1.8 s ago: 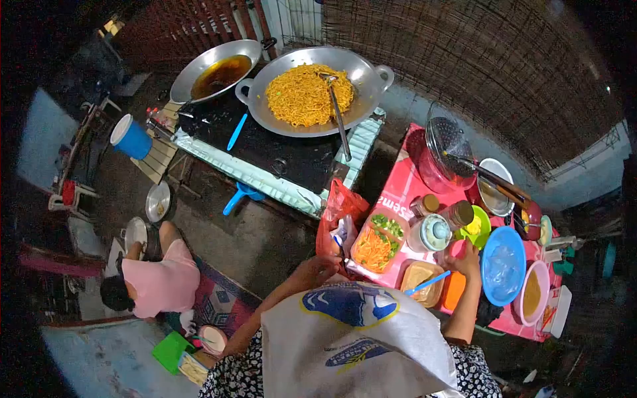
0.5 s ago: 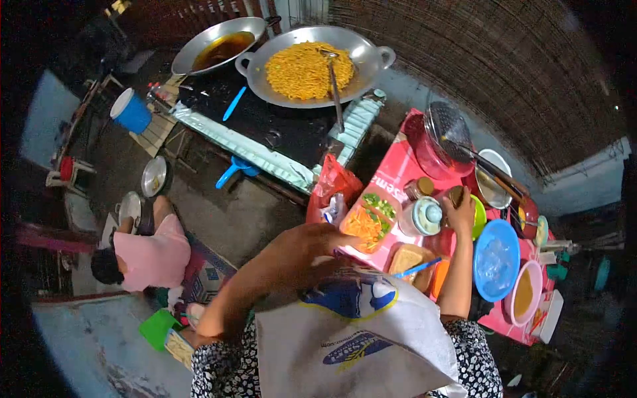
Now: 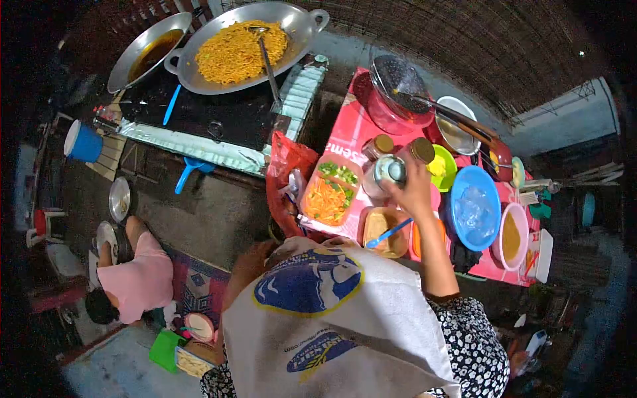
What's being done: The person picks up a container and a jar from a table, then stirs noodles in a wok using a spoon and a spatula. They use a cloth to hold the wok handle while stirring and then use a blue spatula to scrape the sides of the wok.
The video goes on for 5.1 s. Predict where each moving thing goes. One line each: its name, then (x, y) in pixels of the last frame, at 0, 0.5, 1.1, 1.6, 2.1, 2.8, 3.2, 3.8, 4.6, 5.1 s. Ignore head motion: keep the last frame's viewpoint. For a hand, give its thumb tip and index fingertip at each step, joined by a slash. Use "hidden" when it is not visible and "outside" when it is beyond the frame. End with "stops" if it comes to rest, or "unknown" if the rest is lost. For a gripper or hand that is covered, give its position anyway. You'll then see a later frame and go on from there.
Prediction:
pale blue round lid: (391, 171) (389, 172) (267, 216) (275, 215) (252, 212) (181, 196) (183, 187) (230, 182) (244, 198) (233, 188)
left hand: (275, 257)/(274, 242) (319, 228)/(321, 211) (253, 221)/(262, 216) (256, 219)/(265, 214) (230, 215)/(239, 211) (158, 196)/(166, 193) (159, 185)/(168, 183) (215, 175)/(221, 177) (230, 200)/(231, 196) (215, 184)/(222, 180)
right hand: (388, 182)/(406, 157) (373, 187)/(399, 159) (392, 173)/(391, 172) (387, 168)/(386, 169) (405, 128)/(403, 128) outside outside (394, 144)/(394, 139) (378, 170)/(381, 172) (371, 106)/(369, 106)

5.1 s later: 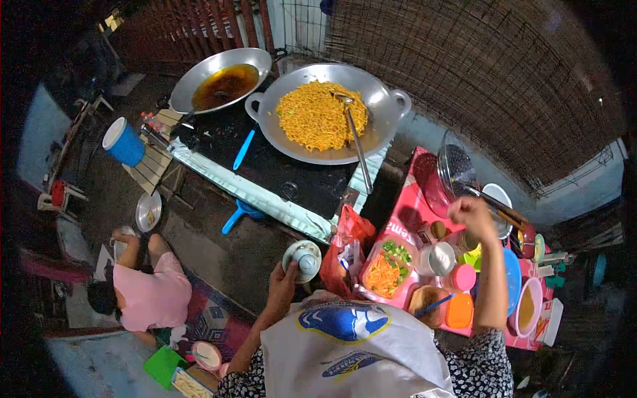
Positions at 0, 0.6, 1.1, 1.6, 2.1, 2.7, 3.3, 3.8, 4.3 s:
pale blue round lid: (303, 261) (243, 246) (233, 230) (293, 245) (315, 266) (314, 270) (282, 255) (227, 242) (247, 216)
left hand: (294, 262)/(299, 257) (238, 249)/(242, 245) (226, 233)/(233, 231) (278, 243)/(282, 241) (304, 266)/(303, 261) (304, 271)/(304, 266) (276, 256)/(282, 252) (221, 245)/(229, 243) (240, 217)/(247, 213)
right hand: (452, 213)/(451, 213) (343, 69)/(347, 70) (343, 72)/(337, 66) (466, 243)/(466, 238) (438, 254)/(438, 255) (435, 254)/(436, 253) (419, 116)/(422, 124) (305, 64)/(310, 63) (326, 118)/(316, 100)

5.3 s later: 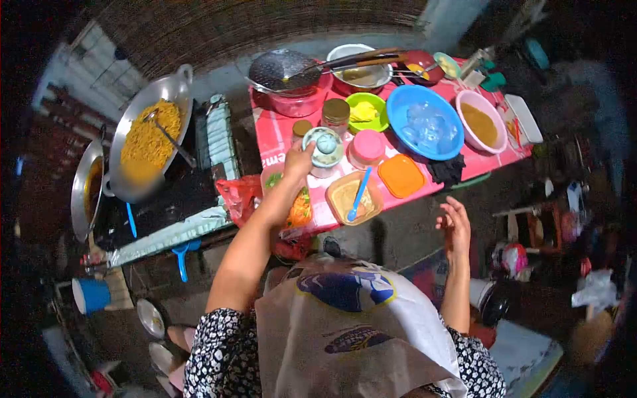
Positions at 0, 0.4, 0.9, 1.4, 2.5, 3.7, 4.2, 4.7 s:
dark gray cloth: (447, 171) (447, 171) hidden hidden hidden (454, 164) (364, 282) (180, 353)
left hand: (314, 143)/(313, 141) (295, 149)/(280, 144) (268, 308)/(272, 307) (249, 331)/(252, 331) (256, 329)/(257, 326) (284, 296)/(282, 294) (306, 298)/(310, 264) (167, 345)/(172, 336)
right hand: (451, 206)/(448, 198) (406, 180)/(400, 171) (182, 271)/(181, 269) (195, 231)/(198, 227) (181, 256)/(181, 246) (441, 169)/(443, 163) (389, 273)/(383, 242) (196, 350)/(183, 342)

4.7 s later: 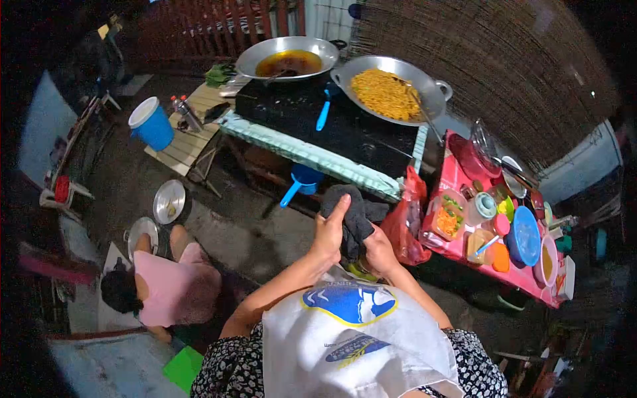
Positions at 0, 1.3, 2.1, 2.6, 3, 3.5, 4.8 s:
dark gray cloth: (350, 215) (290, 160) (313, 104) (329, 88) (337, 83) stops
long metal spatula: (423, 111) (423, 111) (424, 87) (454, 83) (437, 95) (437, 63) (439, 99)
left hand: (349, 197)/(354, 198) (282, 153)/(292, 146) (294, 88)/(314, 89) (321, 72)/(334, 80) (335, 67)/(335, 80) (338, 78)/(335, 82) (338, 75)/(332, 83)
right hand: (355, 231)/(344, 216) (290, 178)/(293, 155) (427, 93)/(429, 90) (455, 81)/(453, 81) (425, 91)/(424, 89) (438, 62)/(435, 61) (411, 93)/(412, 93)

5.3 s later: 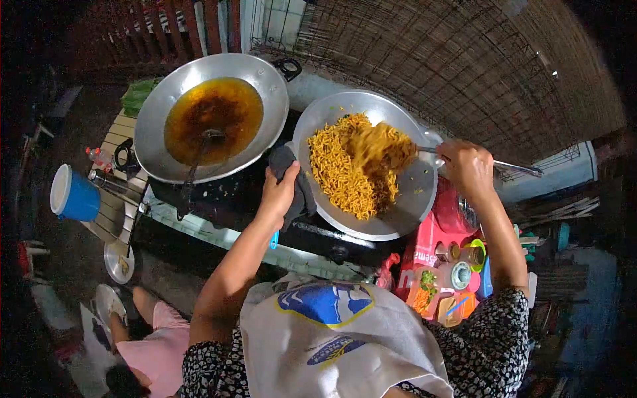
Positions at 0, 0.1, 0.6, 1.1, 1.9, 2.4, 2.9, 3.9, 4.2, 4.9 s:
long metal spatula: (458, 155) (452, 154) (423, 200) (457, 178) (423, 205) (444, 184) (450, 165) (430, 193) (447, 173) (457, 133)
left hand: (295, 165)/(287, 163) (295, 166)/(288, 163) (297, 169)/(288, 164) (299, 170)/(289, 165) (301, 174)/(291, 168) stops
right hand: (445, 159)/(443, 154) (445, 157)/(443, 154) (398, 192)/(399, 189) (437, 172)/(439, 167) (415, 202)/(417, 197) (431, 180)/(432, 174) (442, 166)/(435, 155) (398, 177)/(401, 171) (433, 172)/(432, 164) (455, 136)/(453, 135)

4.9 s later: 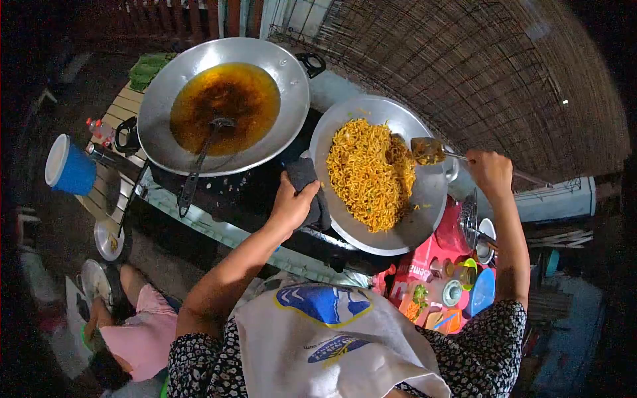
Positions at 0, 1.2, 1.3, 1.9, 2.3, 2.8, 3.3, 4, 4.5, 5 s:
long metal spatula: (476, 160) (451, 193) (440, 204) (478, 181) (461, 208) (448, 215) (460, 185) (413, 228) (465, 203) (450, 232)
right hand: (472, 162)/(470, 160) (445, 191)/(442, 188) (416, 190)/(414, 184) (469, 182)/(467, 176) (440, 206)/(443, 202) (427, 204)/(427, 197) (461, 186)/(454, 177) (392, 206)/(395, 199) (460, 196)/(456, 186) (448, 228)/(447, 222)

